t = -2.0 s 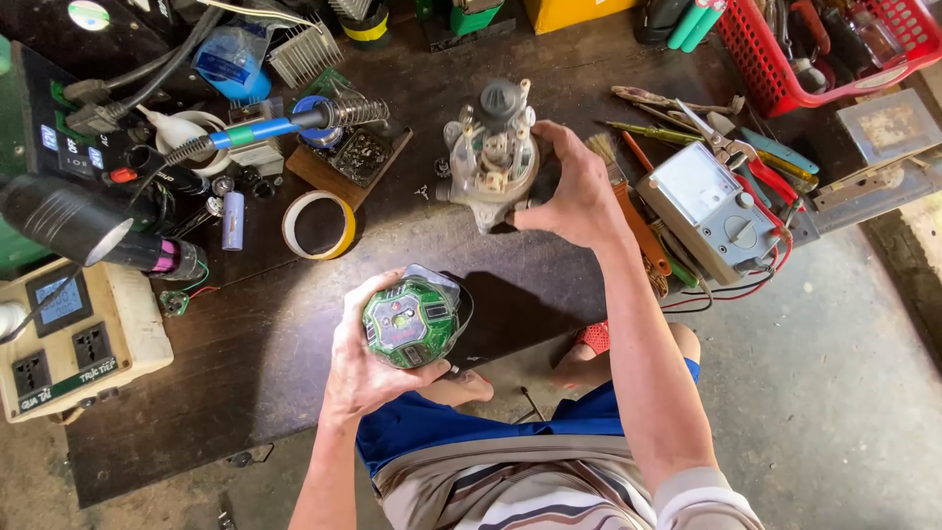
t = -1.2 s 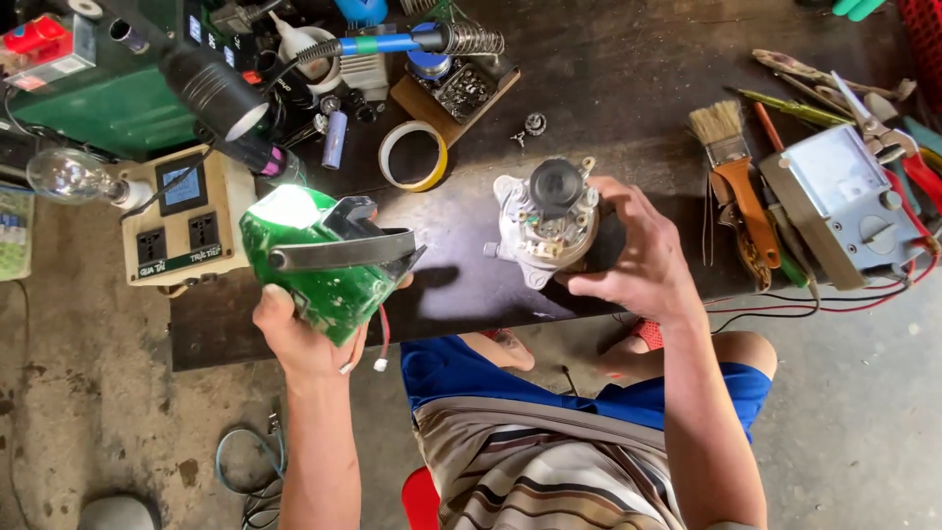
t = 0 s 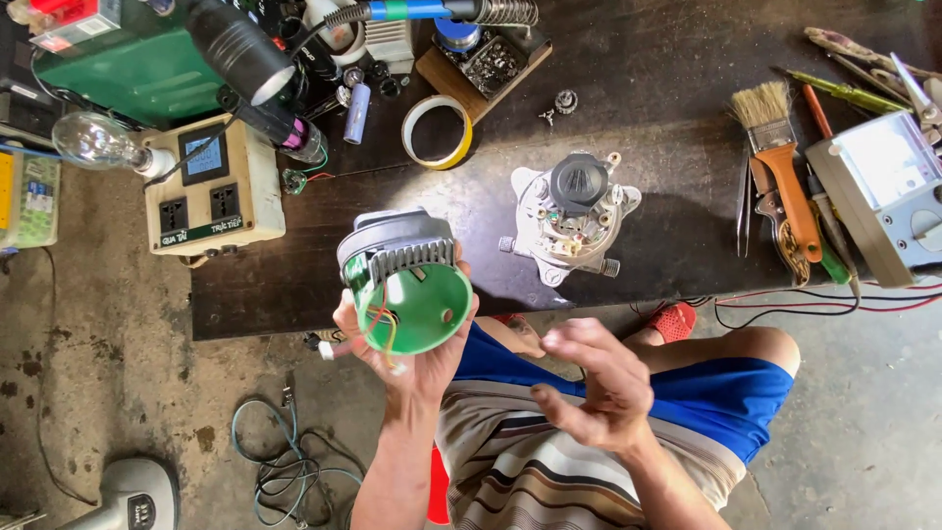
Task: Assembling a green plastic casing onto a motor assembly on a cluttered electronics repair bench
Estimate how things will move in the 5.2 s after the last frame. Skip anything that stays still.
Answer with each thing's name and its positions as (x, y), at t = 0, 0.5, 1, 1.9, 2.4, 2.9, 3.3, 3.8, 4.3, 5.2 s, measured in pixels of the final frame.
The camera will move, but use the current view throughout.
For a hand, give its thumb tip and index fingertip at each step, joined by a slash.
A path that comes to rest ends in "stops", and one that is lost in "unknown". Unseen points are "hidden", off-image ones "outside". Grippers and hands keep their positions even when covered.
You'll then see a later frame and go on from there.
green plastic casing: (405, 284) (399, 302) (372, 282) (328, 376) (276, 358) (361, 345) (463, 371) (521, 386) (520, 392) (518, 398)
left hand: (346, 298)/(436, 239) (334, 315)/(406, 240) (309, 310)/(383, 231) (271, 393)/(340, 318) (219, 399)/(263, 319) (292, 373)/(346, 291) (485, 420)/(422, 345) (547, 429)/(505, 392) (544, 437)/(492, 394) (547, 435)/(500, 395)
right hand: (539, 387)/(552, 347) (556, 360)/(562, 341) (597, 296)/(670, 198) (422, 365)/(418, 318) (587, 475)/(588, 492) (829, 467)/(860, 469) (630, 413)/(620, 381) (550, 438)/(549, 336) (551, 428)/(547, 346) (553, 442)/(545, 359)

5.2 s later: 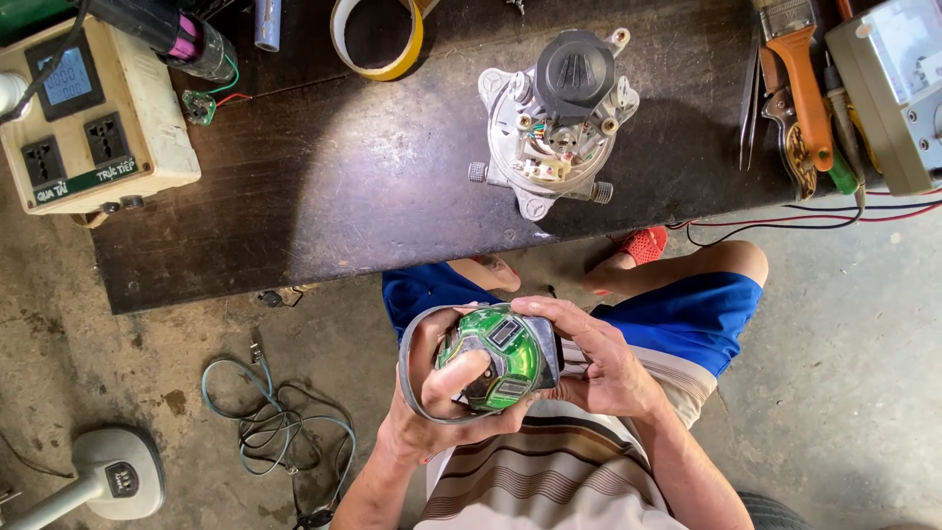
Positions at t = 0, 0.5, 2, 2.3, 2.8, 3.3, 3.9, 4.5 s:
green plastic casing: (497, 358) (496, 354) (490, 351) (493, 356) (442, 352) (277, 293) (298, 223) (317, 235)
left hand: (532, 393)/(477, 362) (534, 391)/(465, 354) (531, 391)/(470, 362) (543, 396)/(472, 375) (466, 439)/(391, 391) (242, 361)/(300, 226) (219, 261)/(325, 172) (248, 287)/(372, 183)
right hand: (538, 400)/(525, 310) (534, 395)/(523, 304) (522, 399)/(516, 305) (527, 402)/(521, 306) (486, 416)/(486, 307) (610, 238)/(658, 176) (707, 281)/(694, 346) (678, 206)/(707, 153)

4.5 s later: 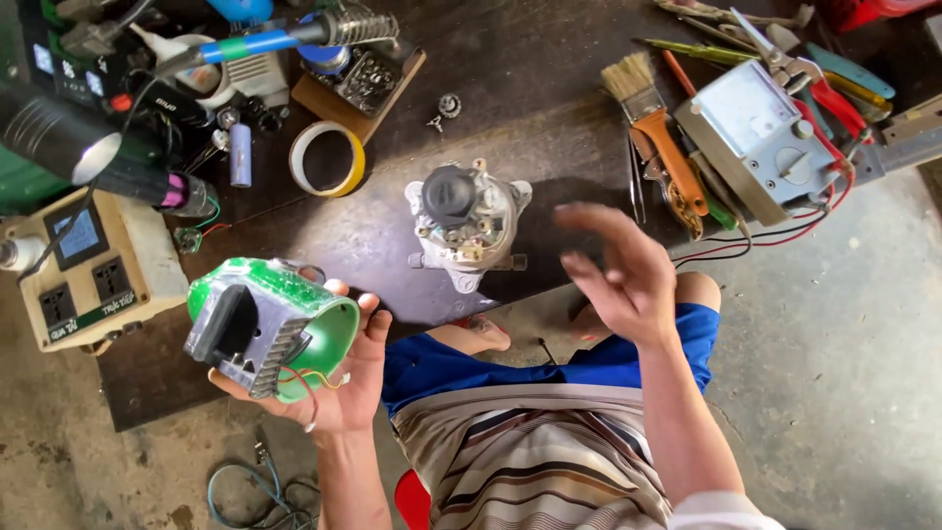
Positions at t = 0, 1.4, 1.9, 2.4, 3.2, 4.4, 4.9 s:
green plastic casing: (271, 327) (271, 142) outside (486, 8) (550, 125) (568, 163) (568, 163)
left hand: (215, 378)/(313, 279) (153, 254)/(257, 166) outside (434, 72)/outside (528, 141)/(542, 94) (328, 83)/(325, 65) (546, 297)/(549, 259)
right hand: (566, 258)/(572, 216) (579, 210)/(567, 202) (585, 231)/(572, 225) (520, 199)/(511, 192) (499, 238)/(503, 227) (533, 253)/(529, 241) (563, 273)/(555, 260)

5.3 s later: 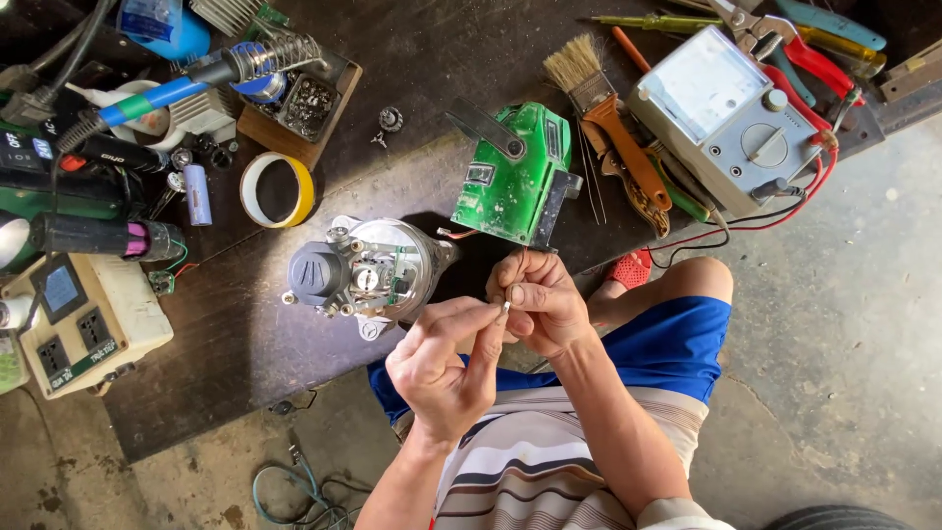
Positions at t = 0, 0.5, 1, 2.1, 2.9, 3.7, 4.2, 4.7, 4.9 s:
left hand: (495, 315)/(495, 310) (531, 409)/(534, 414) (486, 330)/(453, 303) (474, 389)/(481, 391) (481, 354)/(486, 358) (477, 312)/(471, 299) (471, 325)/(465, 342) (462, 304)/(468, 300) (459, 312)/(469, 303)
right hand: (513, 296)/(504, 282) (499, 290)/(491, 278) (488, 282)/(484, 268) (476, 281)/(475, 270) (477, 284)/(475, 270) (484, 282)/(483, 268) (482, 282)/(479, 266) (486, 305)/(479, 279) (522, 332)/(514, 310)

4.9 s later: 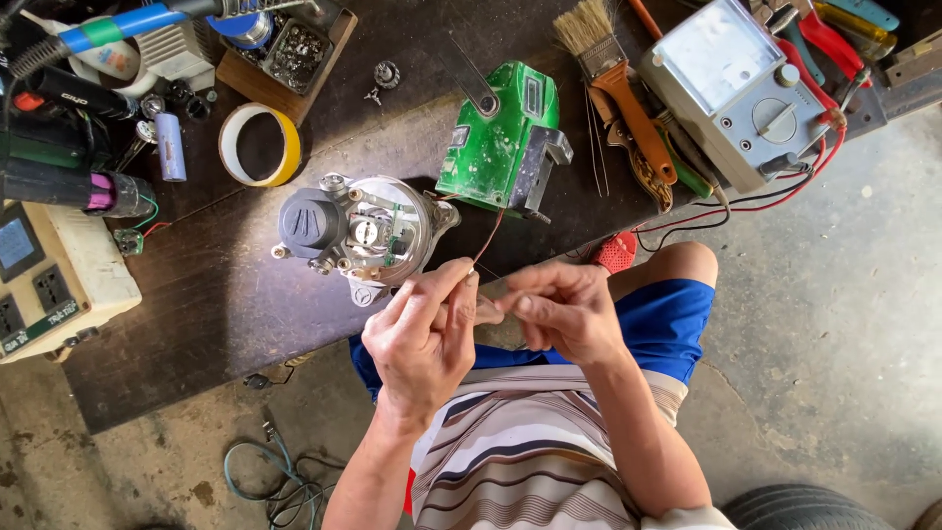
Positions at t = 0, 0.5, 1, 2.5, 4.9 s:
silver motor assembly with black cap: (362, 231) (362, 231) (362, 231) (359, 235) (98, 348)
left hand: (459, 277)/(470, 268) (462, 282)/(476, 275) (474, 291)/(470, 257) (352, 288)/(338, 272) unknown
right hand: (519, 304)/(512, 282) (494, 271)/(467, 249) (483, 265)/(479, 260) (414, 242)/(406, 236) unknown

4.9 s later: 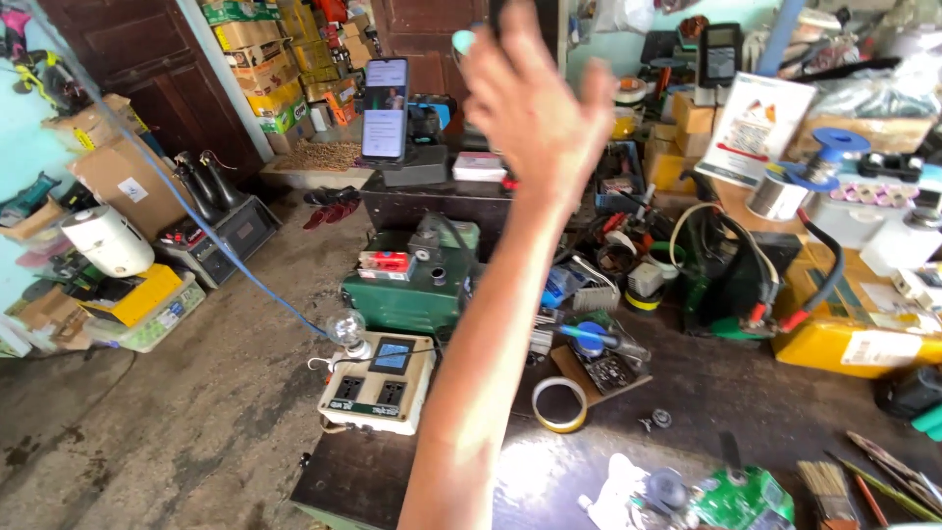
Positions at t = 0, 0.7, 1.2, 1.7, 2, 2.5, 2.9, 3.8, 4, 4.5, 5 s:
silver motor assembly with black cap: (645, 498) hidden hidden hidden hidden (641, 497) (651, 495) (658, 495) (662, 495) (670, 494) (676, 494)

